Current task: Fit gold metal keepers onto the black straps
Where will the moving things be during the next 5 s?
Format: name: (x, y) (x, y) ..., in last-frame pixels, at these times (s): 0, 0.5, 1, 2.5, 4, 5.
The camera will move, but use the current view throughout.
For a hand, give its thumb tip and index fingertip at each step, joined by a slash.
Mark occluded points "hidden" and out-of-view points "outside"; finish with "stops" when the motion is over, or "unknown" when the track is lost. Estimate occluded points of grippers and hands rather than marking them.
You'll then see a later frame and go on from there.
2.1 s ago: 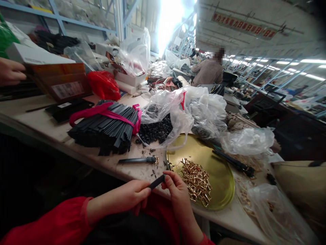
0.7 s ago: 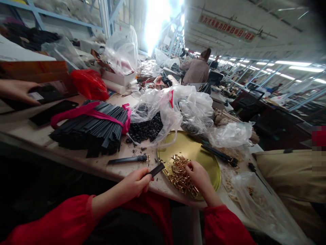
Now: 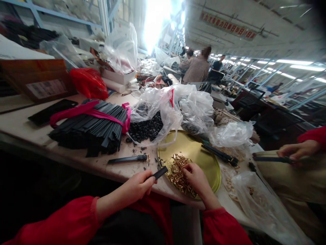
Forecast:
black strap: (159, 174) (151, 171) (150, 181) (148, 190) (133, 149) (148, 195)
gold metal buckle: hidden (157, 179) (158, 180) (140, 193) hidden hidden
left hand: (157, 178)/(155, 185) (157, 179)/(155, 182) (145, 186)/(142, 195) (145, 195)/(140, 204) (134, 151)/(133, 159) (145, 195)/(145, 186)
right hand: (183, 169)/(184, 171) (155, 182)/(158, 179) (159, 179)/(160, 176) (147, 190)/(148, 190) (143, 141)/(143, 144) (155, 190)/(148, 189)

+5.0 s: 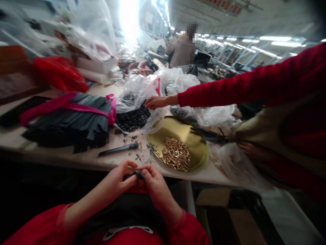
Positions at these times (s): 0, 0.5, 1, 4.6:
black strap: (139, 175) (147, 180) (146, 196) hidden
right hand: (144, 169)/(139, 170) (151, 177)/(154, 182) (147, 196)/(145, 194) unknown

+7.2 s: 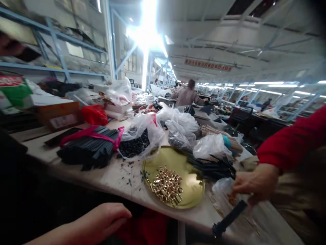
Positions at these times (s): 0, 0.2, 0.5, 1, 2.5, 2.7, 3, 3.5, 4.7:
black strap: hidden hidden hidden hidden hidden hidden (93, 150) (106, 178) (126, 180)
small black keeper loop: hidden hidden hidden hidden hidden hidden (127, 152) (129, 170) hidden
left hand: (125, 218)/(131, 222) (103, 173)/(107, 175) unknown

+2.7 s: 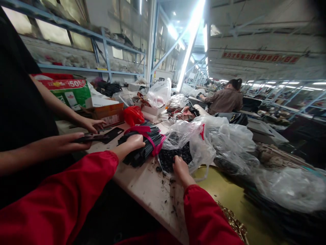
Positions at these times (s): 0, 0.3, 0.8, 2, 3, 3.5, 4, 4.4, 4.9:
black strap: hidden (142, 164) (158, 205) (179, 213) (181, 206) (174, 212) (179, 207) (173, 197) (174, 207)
gold metal buckle: hidden hidden hidden hidden (190, 210) (183, 219) (186, 208) (181, 206) (183, 215)
small black keeper loop: hidden (172, 168) (179, 197) hidden hidden hidden hidden hidden hidden
left hand: (147, 143)/(146, 144) (140, 167)/(144, 165) (152, 217)/(162, 205) (177, 213)/(174, 221) (189, 213)/(188, 216) (186, 223)/(183, 223) (189, 213)/(189, 214) (181, 205)/(180, 205) (176, 216)/(175, 225)
right hand: (175, 164)/(173, 160) (172, 170)/(172, 167) (181, 194)/(182, 199) (208, 220)/(207, 218) (189, 211)/(190, 215) (183, 220)/(182, 223) (187, 211)/(186, 211) (181, 212)/(176, 208) (184, 219)/(185, 213)

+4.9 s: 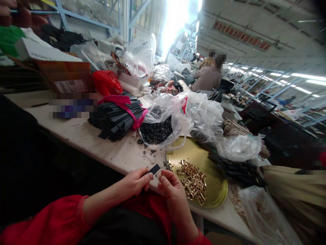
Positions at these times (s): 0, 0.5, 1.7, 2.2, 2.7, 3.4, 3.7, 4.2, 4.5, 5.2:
black strap: (153, 171) (151, 183) (145, 151) (150, 153) (152, 173) (148, 183) (151, 181) (151, 182) (149, 177) (141, 155)
gold metal buckle: (160, 176) (155, 180) hidden hidden hidden (157, 182) (165, 179) (160, 186) (158, 177) (158, 167)
left hand: (154, 177)/(152, 183) (151, 186)/(150, 191) (144, 148)/(143, 152) (149, 153)/(148, 158) (154, 177)/(153, 182) (153, 183)/(148, 182) (152, 185)/(153, 183) (151, 185)/(155, 185) (146, 178)/(143, 188) (116, 139)/(113, 143)
right hand: (161, 178)/(162, 174) (158, 180)/(159, 180) (154, 141)/(152, 141) (151, 154)/(154, 154) (156, 175)/(158, 170) (155, 186)/(154, 184) (158, 176)/(163, 182) (154, 178)/(151, 176) (152, 174)/(148, 169) (146, 161)/(147, 157)

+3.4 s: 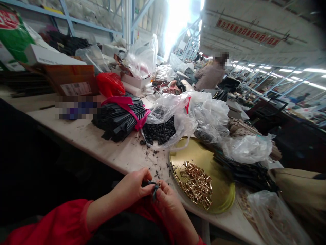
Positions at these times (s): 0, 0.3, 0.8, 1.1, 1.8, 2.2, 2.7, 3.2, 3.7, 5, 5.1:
black strap: (150, 185) (153, 183) (153, 184) (151, 179) (143, 156) stops
black strap: hidden hidden hidden hidden (118, 132) (133, 174) (133, 161) (140, 158) (159, 170) (164, 170) (167, 170)
gold metal buckle: (159, 184) (167, 181) (163, 189) (161, 179) (161, 168) (161, 163) stops
left hand: (154, 186)/(150, 184) (153, 187)/(155, 185) (152, 187)/(157, 188) (148, 180)/(145, 190) (117, 140)/(115, 144) (134, 176)/(139, 179) (140, 154)/(143, 154) (144, 156)/(146, 159) (159, 171)/(156, 181) (167, 174)/(165, 177) (169, 176)/(168, 176)
right hand: (157, 189)/(155, 187) (160, 178)/(165, 184) (155, 180)/(153, 177) (154, 176)/(150, 171) (148, 162)/(149, 158) (134, 176)/(132, 185) (160, 141)/(159, 142) (162, 143)/(158, 144) (172, 167)/(172, 165) (182, 173)/(177, 171) (176, 179)/(168, 173)

